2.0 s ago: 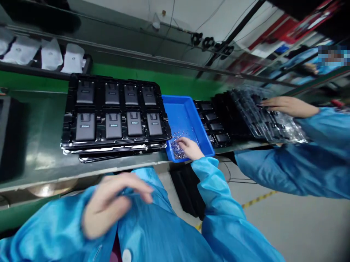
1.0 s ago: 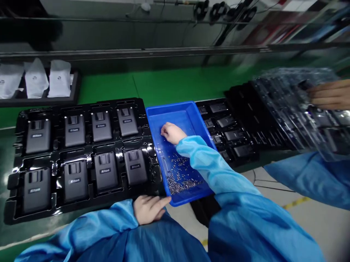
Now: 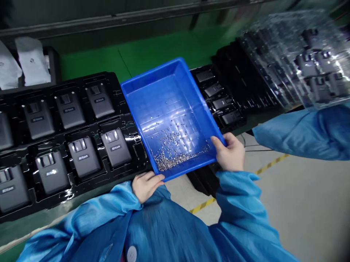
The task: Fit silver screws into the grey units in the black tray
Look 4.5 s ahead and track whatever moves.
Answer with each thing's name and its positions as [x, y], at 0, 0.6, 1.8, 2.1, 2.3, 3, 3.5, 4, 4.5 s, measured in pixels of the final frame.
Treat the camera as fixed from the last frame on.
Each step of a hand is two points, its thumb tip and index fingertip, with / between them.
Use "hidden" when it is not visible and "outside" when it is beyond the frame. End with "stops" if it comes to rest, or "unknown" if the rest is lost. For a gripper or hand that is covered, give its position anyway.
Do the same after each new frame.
blue plastic bin: [172, 119] [180, 115] [173, 131] [173, 128] [168, 126] [78, 139] stops
handful of silver screws: hidden hidden hidden hidden [169, 145] [120, 169] [51, 202] [60, 191] [73, 190]
left hand: [163, 182]/[164, 177] [164, 183]/[163, 176] [170, 183]/[160, 171] [167, 182]/[164, 167] [164, 187]/[163, 167] [54, 166]/[89, 156] [58, 169]/[73, 159] [49, 169]/[62, 152] [66, 167]/[80, 154]
right hand: [212, 137]/[219, 144] [222, 141]/[229, 149] [161, 167]/[160, 168] unknown

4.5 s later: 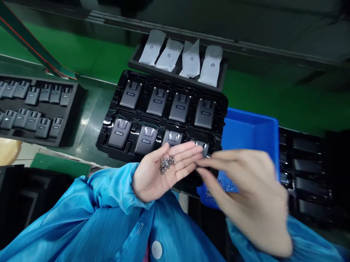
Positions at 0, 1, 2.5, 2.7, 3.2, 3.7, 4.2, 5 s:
handful of silver screws: [167, 163] [167, 167] [173, 166] [173, 166] [172, 166] [173, 165] [172, 170] [171, 177]
left hand: [169, 143]/[194, 144] [172, 147]/[192, 149] [177, 148]/[193, 151] [177, 148]/[193, 151] [177, 148]/[193, 150] [177, 147]/[200, 148] [172, 148]/[186, 153] [171, 151]/[184, 158]
right hand: [201, 165]/[203, 163] [210, 144]/[209, 143] [213, 144]/[214, 150] [215, 143]/[214, 151] [213, 145]/[209, 138] [207, 156]/[205, 152] [174, 159]/[173, 160] [170, 166]/[173, 168]

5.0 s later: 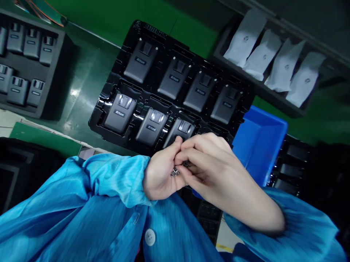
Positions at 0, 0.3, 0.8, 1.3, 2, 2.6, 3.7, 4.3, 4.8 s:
handful of silver screws: [175, 172] [175, 172] [178, 168] [178, 168] [180, 169] [179, 167] [168, 165] [169, 160] [157, 157]
left hand: [178, 142]/[195, 154] [176, 140]/[193, 153] [177, 141]/[205, 156] [193, 151]/[206, 152] [193, 154]/[203, 150] [191, 153]/[200, 149] [171, 135]/[206, 138] [169, 136]/[200, 138] [166, 137]/[182, 136]
right hand: [178, 162]/[180, 164] [179, 162]/[180, 166] [197, 156]/[198, 159] [211, 132]/[211, 134] [208, 130]/[211, 133] [213, 140]/[208, 134] [170, 163]/[171, 165] [182, 159]/[183, 161] [199, 124]/[200, 126]

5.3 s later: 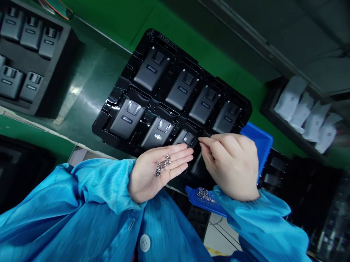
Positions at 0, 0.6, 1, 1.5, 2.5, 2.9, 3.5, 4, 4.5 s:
left hand: [173, 146]/[188, 145] [173, 147]/[197, 152] [173, 147]/[198, 154] [172, 149]/[189, 151] [169, 146]/[185, 146] [170, 146]/[186, 147] [169, 150]/[186, 150] [172, 150]/[187, 152] [168, 150]/[185, 150]
right hand: [201, 145]/[201, 140] [183, 161]/[182, 161] [176, 161]/[178, 164] [190, 129]/[190, 129] [190, 136]/[188, 134] [190, 133]/[188, 130] [181, 136]/[186, 133] [181, 130]/[185, 134] [186, 127]/[188, 130]

